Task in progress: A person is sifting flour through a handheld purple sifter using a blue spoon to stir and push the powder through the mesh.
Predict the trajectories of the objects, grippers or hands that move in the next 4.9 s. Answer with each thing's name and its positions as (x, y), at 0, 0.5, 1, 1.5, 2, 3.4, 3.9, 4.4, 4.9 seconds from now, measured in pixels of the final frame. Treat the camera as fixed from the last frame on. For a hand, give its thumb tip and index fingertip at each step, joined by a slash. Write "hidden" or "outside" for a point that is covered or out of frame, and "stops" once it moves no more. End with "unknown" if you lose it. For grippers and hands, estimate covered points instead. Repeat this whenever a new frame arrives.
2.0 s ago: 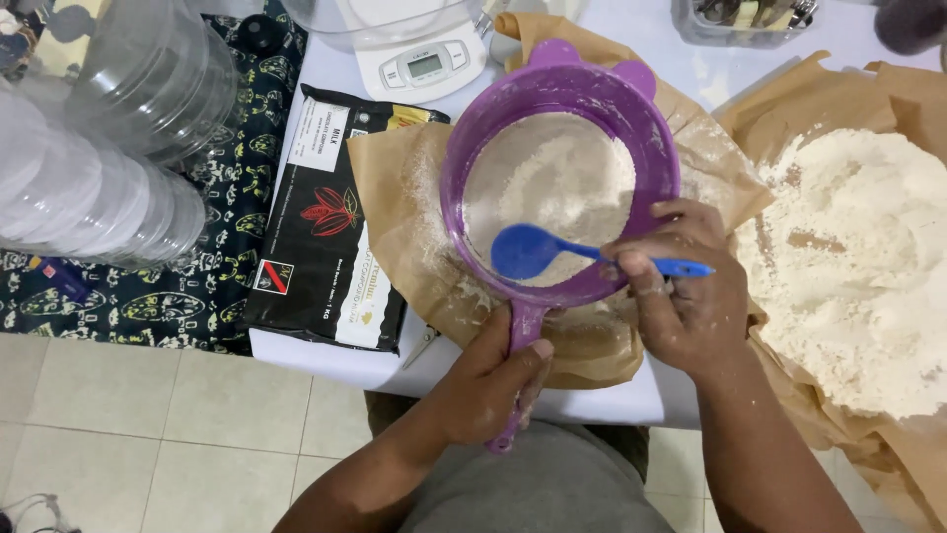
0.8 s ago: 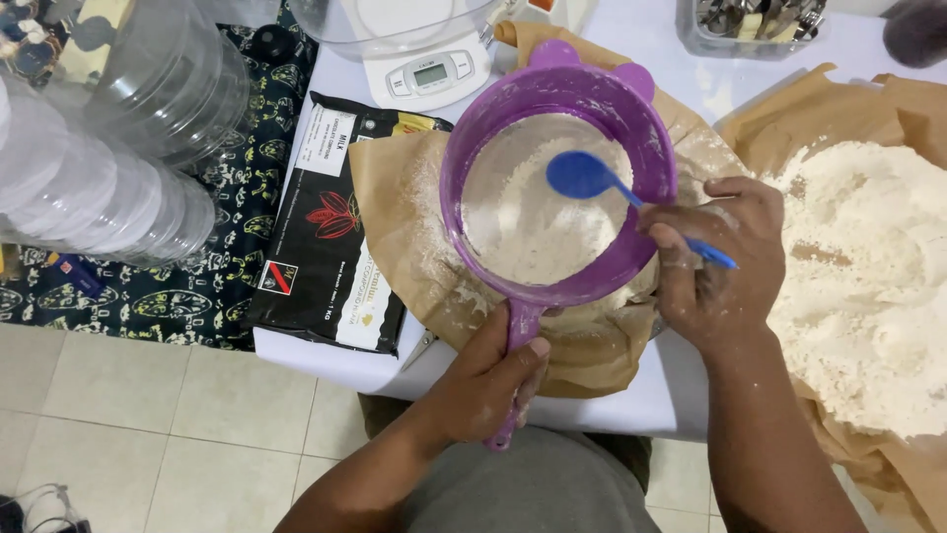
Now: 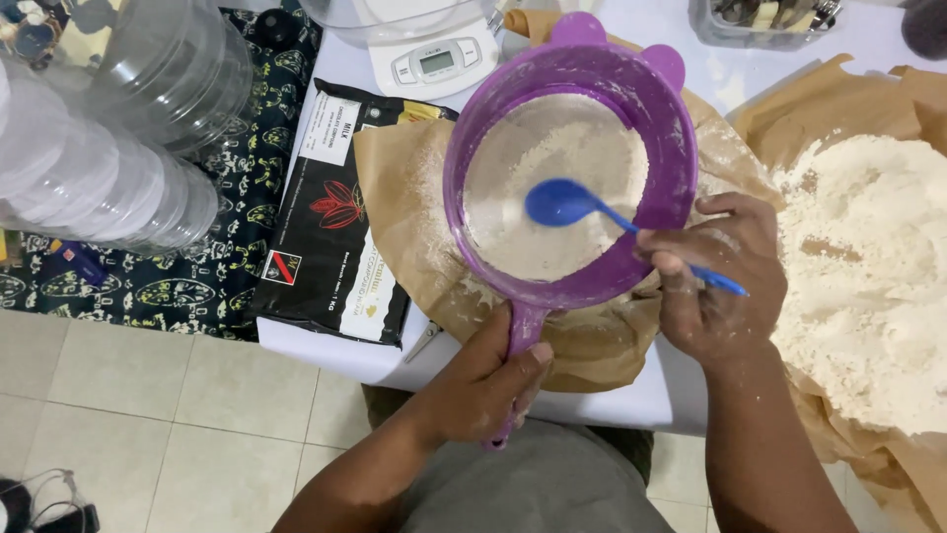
purple handheld sifter: (568, 182) (571, 187) (571, 185) (552, 165) (557, 164) (570, 175) (578, 177) stops
blue plastic spoon: (620, 222) (626, 225) (601, 239) (662, 237) (617, 262) (602, 266) (604, 278) (612, 271) (605, 276)
left hand: (547, 347)/(560, 320) (552, 349)/(555, 343) (552, 346)/(548, 336) (532, 335)/(547, 307) (538, 330)/(558, 302) (553, 343)/(561, 325) (558, 347)/(554, 345) (556, 346)/(546, 347) (555, 347)/(556, 342)
right hand: (670, 255)/(651, 244) (671, 264)/(650, 257) (649, 267)/(628, 262) (733, 251)/(703, 253) (676, 284)/(653, 288) (632, 305)/(612, 289) (654, 307)/(639, 305) (673, 295)/(645, 287) (662, 297)/(638, 293)

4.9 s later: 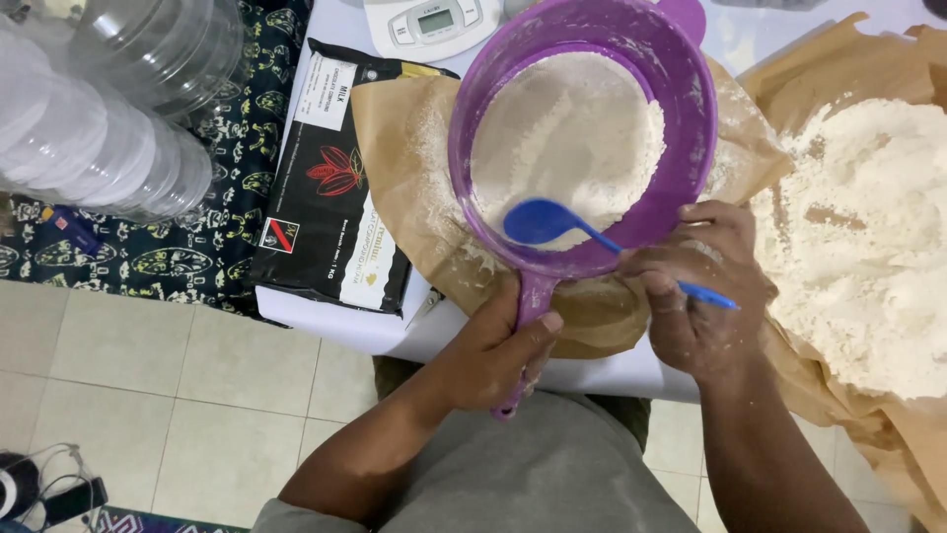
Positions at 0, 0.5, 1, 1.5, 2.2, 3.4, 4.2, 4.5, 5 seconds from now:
purple handheld sifter: (580, 145) (579, 148) (586, 145) (567, 138) (555, 129) (575, 129) (568, 122) (550, 111) (565, 109)
blue plastic spoon: (608, 244) (588, 242) (670, 104) (646, 181) (630, 198) (594, 243) (666, 107) (609, 177) (579, 184)
left hand: (556, 317)/(557, 313) (564, 311)/(564, 314) (563, 315)/(562, 313) (552, 304)/(567, 271) (548, 294)/(564, 256) (557, 303)/(571, 281) (544, 292)/(559, 263) (536, 281)/(550, 261) (553, 274)/(568, 240)
right hand: (667, 264)/(641, 261) (640, 264)/(627, 261) (704, 146)/(674, 141) (691, 207)/(669, 208) (676, 242)/(650, 237) (645, 278)/(617, 266) (701, 158)/(668, 143) (645, 223)/(625, 220) (622, 235)/(596, 216)

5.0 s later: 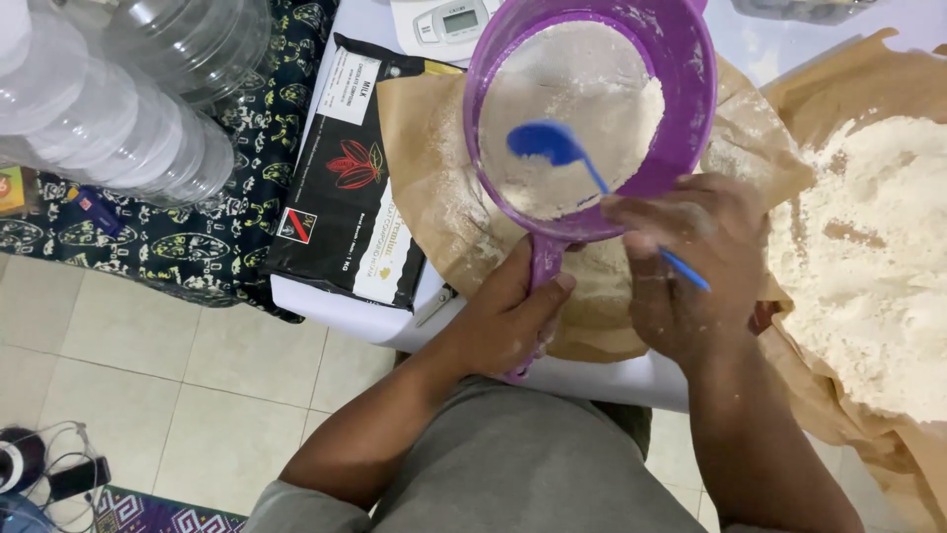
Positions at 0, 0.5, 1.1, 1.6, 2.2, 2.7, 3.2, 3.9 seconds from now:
purple handheld sifter: (587, 113) (590, 105) (610, 112) (583, 100) (607, 99) (602, 101) (599, 110) (603, 104)
blue plastic spoon: (601, 187) (627, 181) (671, 98) (597, 217) (680, 175) (655, 167) (672, 163) (617, 193)
left hand: (568, 276)/(584, 243) (567, 277)/(581, 235) (562, 287)/(555, 279) (553, 278)/(562, 256) (570, 286)/(561, 275) (571, 275)/(577, 243) (572, 281)/(580, 258) (567, 280)/(570, 265)
right hand: (642, 239)/(615, 220) (673, 201)/(690, 216) (700, 163)/(667, 155) (644, 256)/(621, 244) (701, 213)/(678, 203) (714, 188)/(674, 188) (698, 147)/(687, 160) (663, 201)/(650, 208)

